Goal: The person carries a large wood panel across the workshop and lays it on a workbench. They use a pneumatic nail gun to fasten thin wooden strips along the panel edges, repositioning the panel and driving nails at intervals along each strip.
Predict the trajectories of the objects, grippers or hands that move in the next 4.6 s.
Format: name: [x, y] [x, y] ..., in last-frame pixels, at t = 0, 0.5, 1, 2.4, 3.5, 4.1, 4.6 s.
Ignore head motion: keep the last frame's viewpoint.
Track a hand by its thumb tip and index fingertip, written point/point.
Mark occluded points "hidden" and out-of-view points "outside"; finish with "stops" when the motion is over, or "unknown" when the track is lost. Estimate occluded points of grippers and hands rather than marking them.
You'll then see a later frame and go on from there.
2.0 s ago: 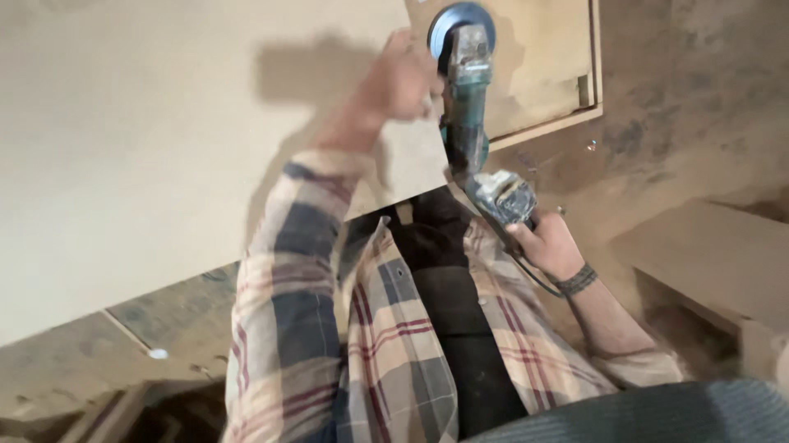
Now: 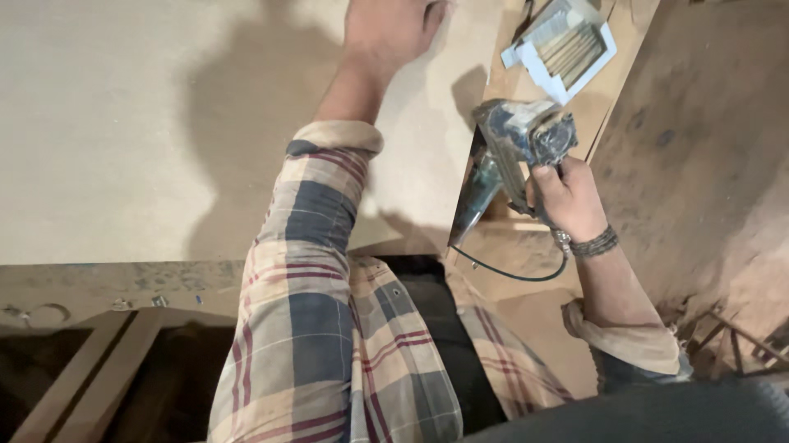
blue pneumatic nail gun: [528, 150] [558, 79] [554, 119] [495, 64] outside [298, 184] outside
large wood panel: [222, 129] [219, 119] [207, 116] [124, 110] outside outside outside
left hand: [443, 7]/[432, 1] outside [437, 1]/outside outside outside outside outside
right hand: [538, 165]/[536, 183] [566, 80]/[552, 106] [562, 121]/[548, 136] [516, 41]/[488, 67] outside/[324, 43] [315, 162]/[301, 179] outside/[191, 9]

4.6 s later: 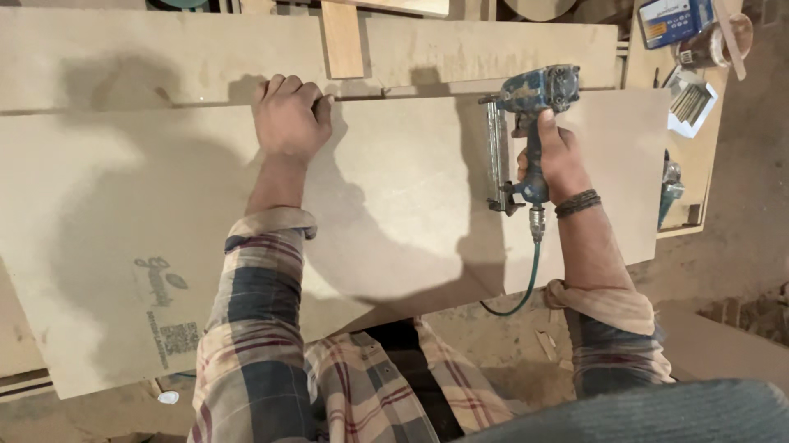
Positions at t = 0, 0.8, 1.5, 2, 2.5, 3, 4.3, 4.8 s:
blue pneumatic nail gun: [528, 129] [464, 120] [380, 104] [311, 97] [357, 202] [263, 118] [295, 163] [405, 188]
large wood panel: [339, 221] [318, 218] [295, 220] [288, 228] [303, 215] [269, 229] [233, 256] [288, 233]
left hand: [327, 100]/[319, 103] [332, 95]/[326, 92] [125, 127]/[91, 101] [123, 117]/[84, 91] [124, 104]/[118, 94] [73, 106]/[66, 101] [55, 183]/[36, 176] [84, 291]/[82, 274]
right hand: [550, 110]/[518, 135] [465, 109]/[453, 136] [355, 99]/[363, 129] [267, 97]/[303, 140] [320, 204]/[324, 235] [178, 106]/[213, 151] [236, 206]/[275, 198] [340, 235]/[384, 210]

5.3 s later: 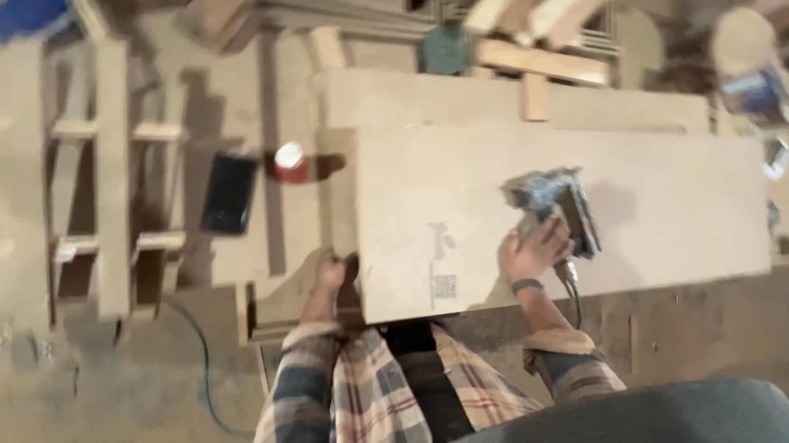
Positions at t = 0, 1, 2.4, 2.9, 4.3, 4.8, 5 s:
large wood panel: [561, 215] [498, 166] [476, 161] stops
left hand: [355, 252]/[352, 249] [338, 280]/[325, 275] [340, 405]/[332, 400] [422, 351]/[410, 342] [393, 353]/[380, 346] [532, 347]/[518, 342] [596, 354]/[583, 347]
right hand: [515, 230]/[556, 215] [485, 229]/[502, 217] [498, 383]/[500, 372] outside outside [582, 417]/[575, 413] outside

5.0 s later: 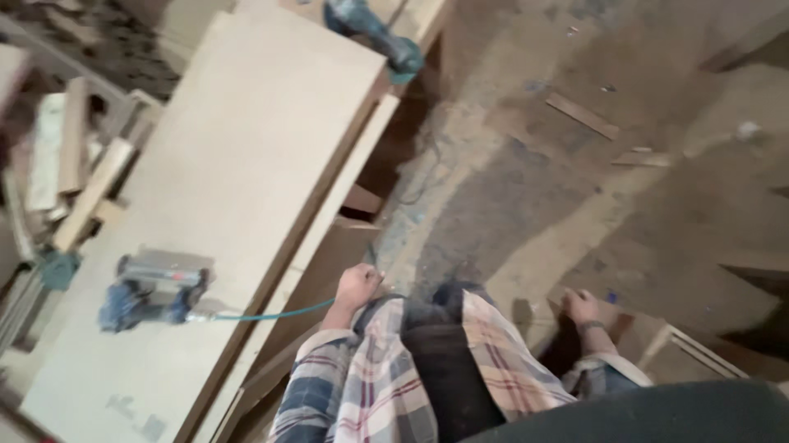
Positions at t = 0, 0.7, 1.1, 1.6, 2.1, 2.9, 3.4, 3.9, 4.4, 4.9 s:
blue pneumatic nail gun: [153, 293] [153, 293] [153, 293] [153, 293] [153, 293] [153, 293] [187, 286] [220, 203] [101, 46] [108, 74]
large wood panel: [210, 234] [210, 234] [210, 234] [210, 234] [210, 234] [210, 234] [210, 234] [233, 213] [119, 174] [151, 207]
left hand: [383, 273]/[374, 279] [387, 280]/[371, 287] [397, 288]/[384, 298] [383, 310]/[370, 316] [368, 319]/[359, 323] [246, 311]/[241, 302] [252, 321]/[258, 302] [210, 313]/[214, 297] [83, 235]/[93, 225] [99, 287]/[112, 260]
right hand: [556, 279]/[556, 287] [536, 318]/[536, 321] [539, 310]/[538, 311] [517, 325]/[513, 330] [507, 324]/[505, 329] [347, 246]/[347, 237] [240, 302]/[204, 275] [267, 225]/[262, 200] [147, 78]/[155, 53] [181, 121]/[178, 81]

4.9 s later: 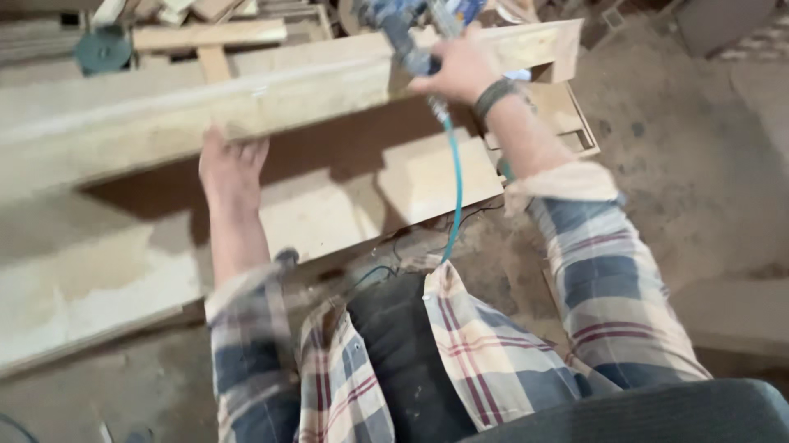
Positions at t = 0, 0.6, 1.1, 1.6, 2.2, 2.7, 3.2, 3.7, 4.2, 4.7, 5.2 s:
blue pneumatic nail gun: [413, 25] [407, 196] [390, 157] [394, 153] [388, 130] stops
large wood panel: [271, 105] [255, 183] [295, 164] [292, 174] [295, 176] [270, 147] [269, 178] stops
thin pinkish wooden strip: hidden [336, 63] [336, 63] [336, 63] [331, 76] [328, 33] [215, 163] [199, 217] [86, 243] [108, 222] [112, 211]
left hand: [210, 131]/[232, 119] [248, 262]/[263, 252] [252, 243]/[255, 233] [273, 270]/[278, 264] [246, 293]/[250, 283] [256, 271]/[261, 264] [253, 264]/[254, 267] [235, 320]/[228, 308] [132, 344]/[107, 336] [174, 301]/[167, 269] [157, 310]/[153, 291]
right hand: [416, 93]/[436, 69] [410, 247]/[427, 230] [392, 204]/[403, 185] [406, 205]/[414, 178] [399, 91]/[396, 66] [394, 65]/[396, 42] [286, 214]/[294, 215] [261, 305]/[266, 295] [326, 316]/[331, 309] [332, 329]/[339, 319] [329, 330]/[333, 324]

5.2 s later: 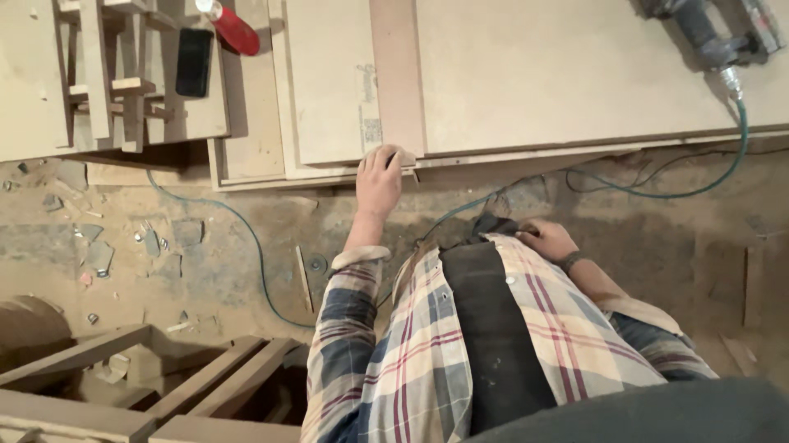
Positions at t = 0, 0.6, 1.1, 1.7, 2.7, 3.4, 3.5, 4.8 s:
blue pneumatic nail gun: [715, 27] [715, 27] [715, 27] [715, 27] [604, 134] [483, 135] [474, 132] [460, 129]
thin pinkish wooden strip: [397, 68] [394, 58] [415, 60] [406, 69] [408, 60] [406, 62] [407, 62] [410, 56]
left hand: [397, 171]/[400, 153] [395, 178]/[405, 162] [411, 187]/[422, 134] [426, 168]/[420, 111] [417, 171]/[410, 101] [414, 172]/[417, 102] stops
right hand: [519, 235]/[521, 230] [512, 226]/[513, 220] [512, 235]/[514, 231] [594, 144]/[597, 137] [606, 150]/[613, 141] [499, 144]/[519, 159] [491, 141]/[511, 154] [478, 142]/[500, 147]

